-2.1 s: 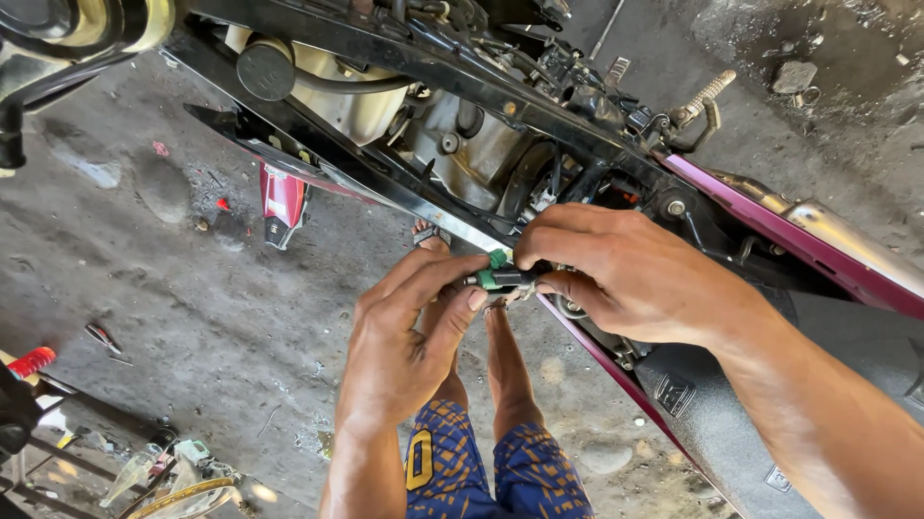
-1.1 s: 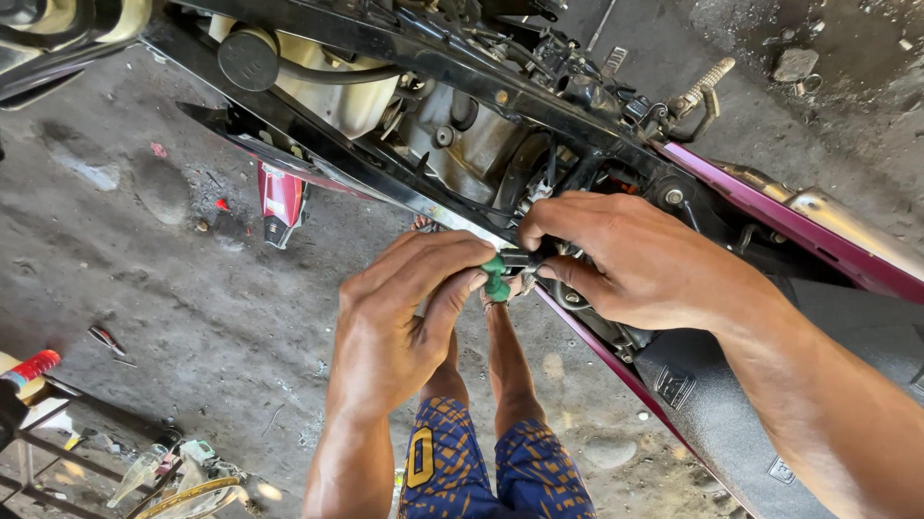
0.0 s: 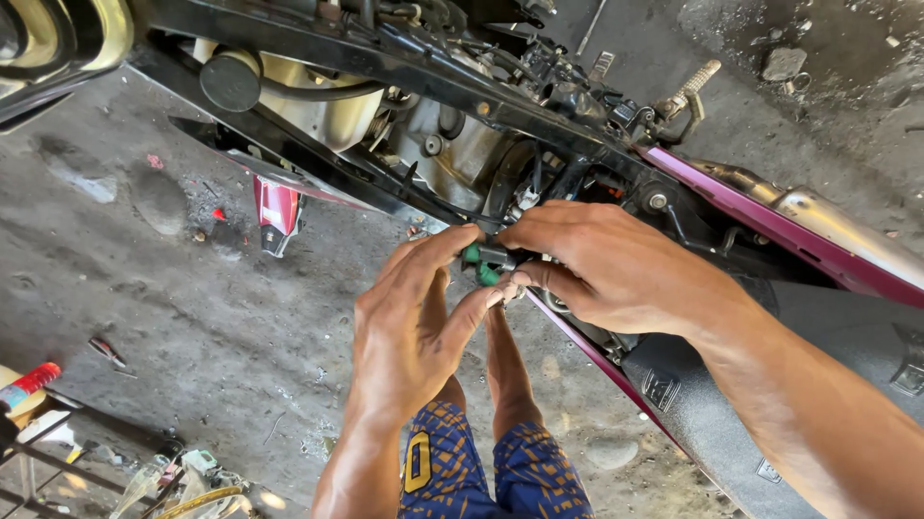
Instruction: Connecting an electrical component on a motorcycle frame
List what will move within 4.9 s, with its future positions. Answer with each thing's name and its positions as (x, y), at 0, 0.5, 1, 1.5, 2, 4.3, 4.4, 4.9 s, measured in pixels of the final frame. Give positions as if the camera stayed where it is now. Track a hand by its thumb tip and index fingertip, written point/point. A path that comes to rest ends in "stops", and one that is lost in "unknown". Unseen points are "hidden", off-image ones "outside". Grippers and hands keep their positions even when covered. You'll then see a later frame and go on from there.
green fuel injector: (481, 265) (485, 261) (494, 249) (499, 258) (503, 250) hidden hidden hidden
black hose with connector cap: (500, 255) (498, 251) (506, 238) (508, 240) (510, 226) hidden hidden hidden
left hand: (495, 292)/(470, 234) (499, 295)/(469, 232) (500, 281)/(478, 218) (471, 236)/(493, 227) (472, 209)/(500, 207) unknown
right hand: (514, 272)/(496, 245) (512, 272)/(507, 259) (515, 251)/(539, 264) (519, 250)/(549, 269) (518, 234)/(529, 261) (915, 420)/outside (907, 421)/(921, 408) outside

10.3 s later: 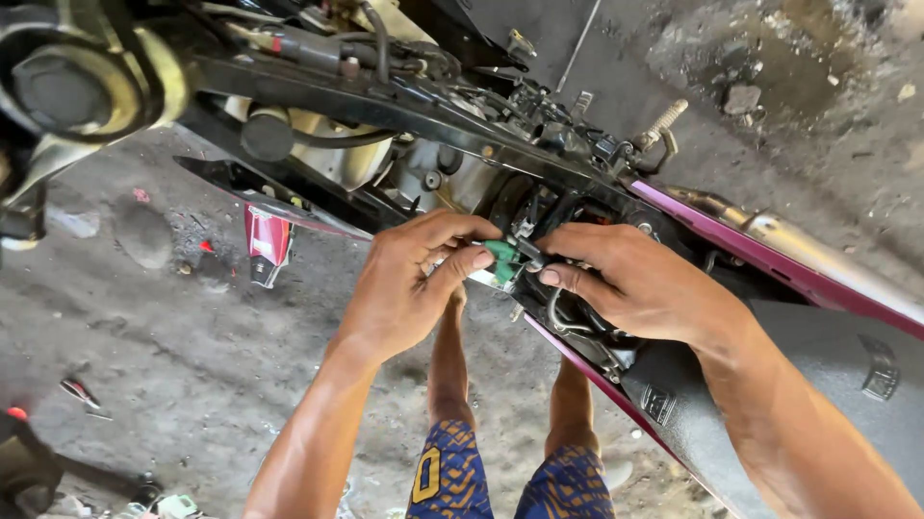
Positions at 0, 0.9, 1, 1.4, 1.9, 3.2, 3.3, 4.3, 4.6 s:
green fuel injector: (500, 259) (508, 266) (506, 267) (512, 268) (520, 267) (528, 278) (533, 283) (520, 337) (509, 342)
black hose with connector cap: (530, 252) (527, 266) (528, 267) (530, 264) (533, 261) (539, 262) (545, 267) (543, 279) (543, 279)
left hand: (486, 250)/(498, 227) (501, 249)/(521, 225) (501, 248)/(519, 228) (504, 252)/(519, 234) (501, 258)/(516, 240) (521, 280)/(521, 251) (522, 277)/(520, 246) (488, 328)/(522, 334) (489, 338)/(515, 338)
right hand: (542, 267)/(531, 269) (541, 269)/(530, 281) (540, 269)/(532, 284) (542, 265)/(537, 286) (549, 265)/(545, 290) (556, 273)/(542, 285) (553, 285)/(545, 281) (510, 339)/(513, 302) (504, 349)/(500, 305)

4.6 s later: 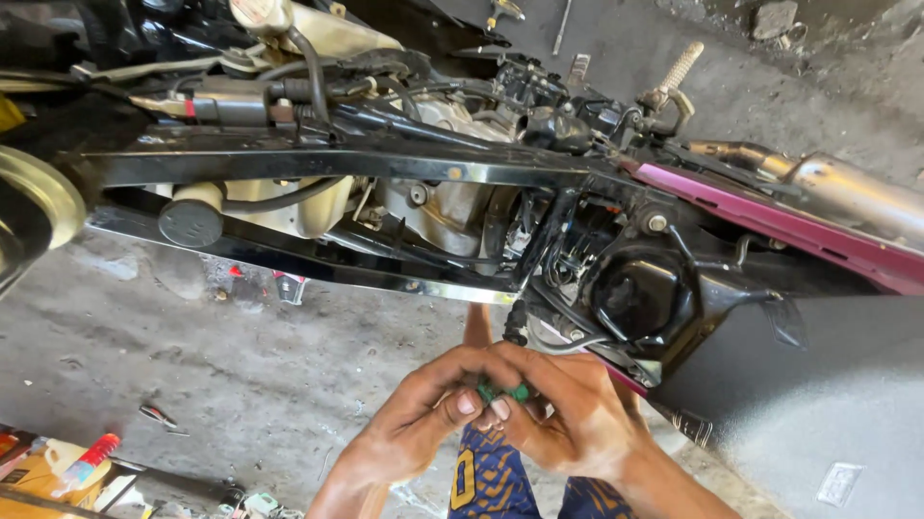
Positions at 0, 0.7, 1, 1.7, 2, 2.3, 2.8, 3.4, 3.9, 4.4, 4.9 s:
green fuel injector: (501, 392) (512, 379) (516, 380) (487, 364) (532, 400) (557, 407) (536, 398) (623, 271) (659, 213) (671, 210) (679, 225)
black hose with connector cap: (515, 326) (509, 353) (510, 353) (489, 349) (531, 385) (544, 395) (517, 380) (599, 255) (639, 204) (653, 198) (662, 210)
left hand: (473, 399)/(509, 384) (475, 392)/(498, 398) (478, 397)/(499, 399) (464, 379)/(497, 327) (499, 408)/(548, 353) (510, 403)/(571, 370) (503, 404)/(565, 380) (637, 303)/(650, 255) (678, 242)/(635, 234) (696, 235)/(636, 223) (702, 248)/(636, 197)
right hand: (497, 400)/(490, 346) (496, 394)/(483, 352) (501, 392)/(484, 351) (493, 393)/(502, 335) (537, 418)/(543, 350) (560, 431)/(580, 394) (613, 404)/(593, 368) (612, 248)/(621, 237) (681, 194)/(670, 202) (687, 192)/(691, 208) (700, 206)/(694, 217)

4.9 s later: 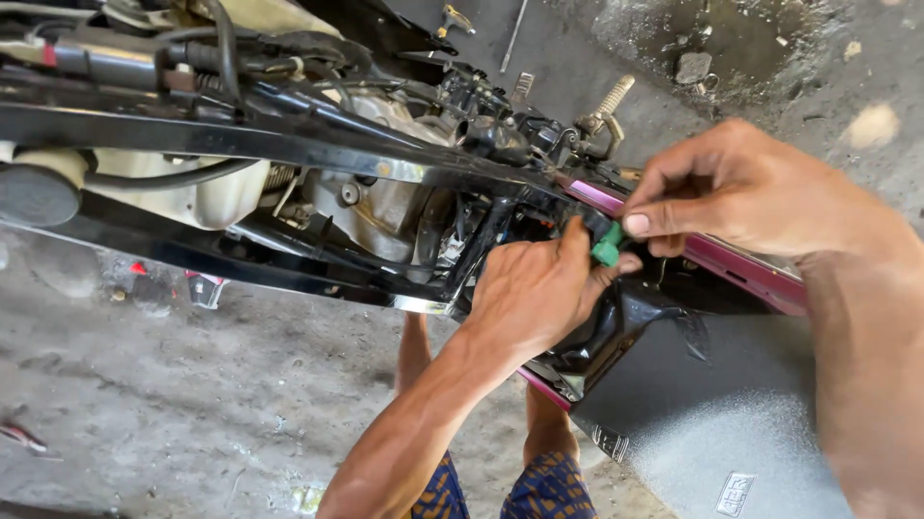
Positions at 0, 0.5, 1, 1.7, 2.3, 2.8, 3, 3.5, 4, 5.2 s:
green fuel injector: (609, 244) (616, 247) (601, 248) (581, 256) (583, 257) (587, 259) (575, 227) (531, 208) (488, 272) (446, 263)
black hose with connector cap: (595, 228) (606, 228) (587, 233) (571, 241) (575, 242) (579, 243) (560, 217) (513, 204) (470, 261) (466, 249)
thin metal wire: hidden (669, 263) (663, 268) (665, 257) (662, 256) (655, 259) (653, 261) (647, 265) (641, 270) hidden
left hand: (628, 268)/(572, 213) (639, 275)/(580, 241) (611, 283)/(581, 270) (573, 278)/(545, 267) (574, 276)/(552, 259) (576, 276)/(555, 257) (580, 253)/(558, 262) (541, 230)/(554, 239) (516, 289)/(530, 267) (463, 279)/(439, 218)
right hand: (630, 226)/(624, 237) (635, 237)/(637, 257) (618, 229)/(619, 244) (591, 238)/(610, 253) (590, 239)/(609, 254) (595, 238)/(613, 255) (588, 214)/(597, 232) (566, 186)/(567, 196) (560, 223)/(570, 209) (481, 283)/(506, 288)

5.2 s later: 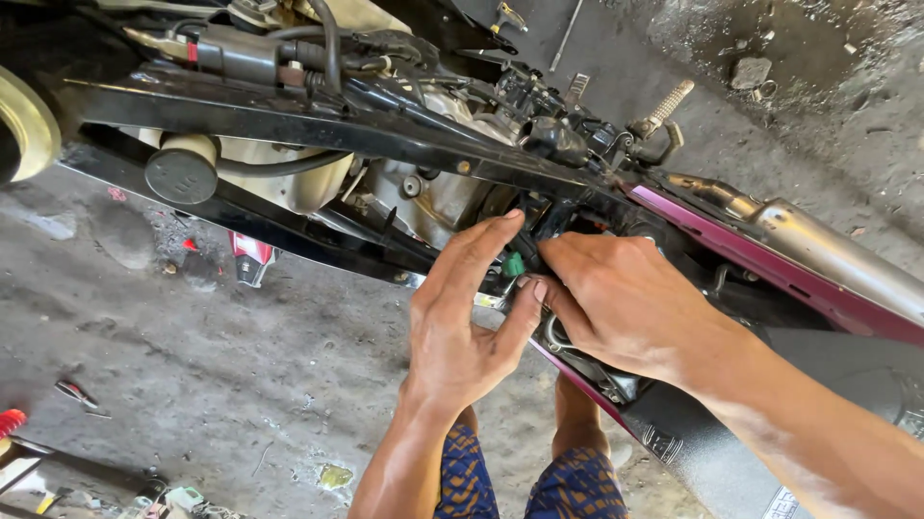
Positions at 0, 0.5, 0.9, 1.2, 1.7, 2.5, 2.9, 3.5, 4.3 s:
green fuel injector: (513, 262) (514, 259) (507, 255) (512, 262) (521, 264) (530, 264) (527, 275) (532, 253) (568, 252)
black hose with connector cap: (527, 249) (522, 240) (515, 240) (519, 245) (524, 246) (534, 245) (533, 256) (533, 231) (590, 268)
left hand: (533, 279)/(515, 220) (539, 259)/(483, 197) (473, 236)/(507, 211) (480, 231)/(509, 222) (494, 228)/(510, 231) (502, 231)/(527, 233) (497, 243)/(525, 244) (442, 214)/(480, 199) (570, 355)/(578, 327)
right hand: (541, 283)/(564, 289) (550, 270)/(538, 251) (537, 269)/(532, 245) (539, 273)/(530, 249) (546, 270)/(535, 245) (556, 267)/(545, 242) (550, 280)/(541, 245) (556, 282)/(551, 255) (586, 308)/(588, 243)

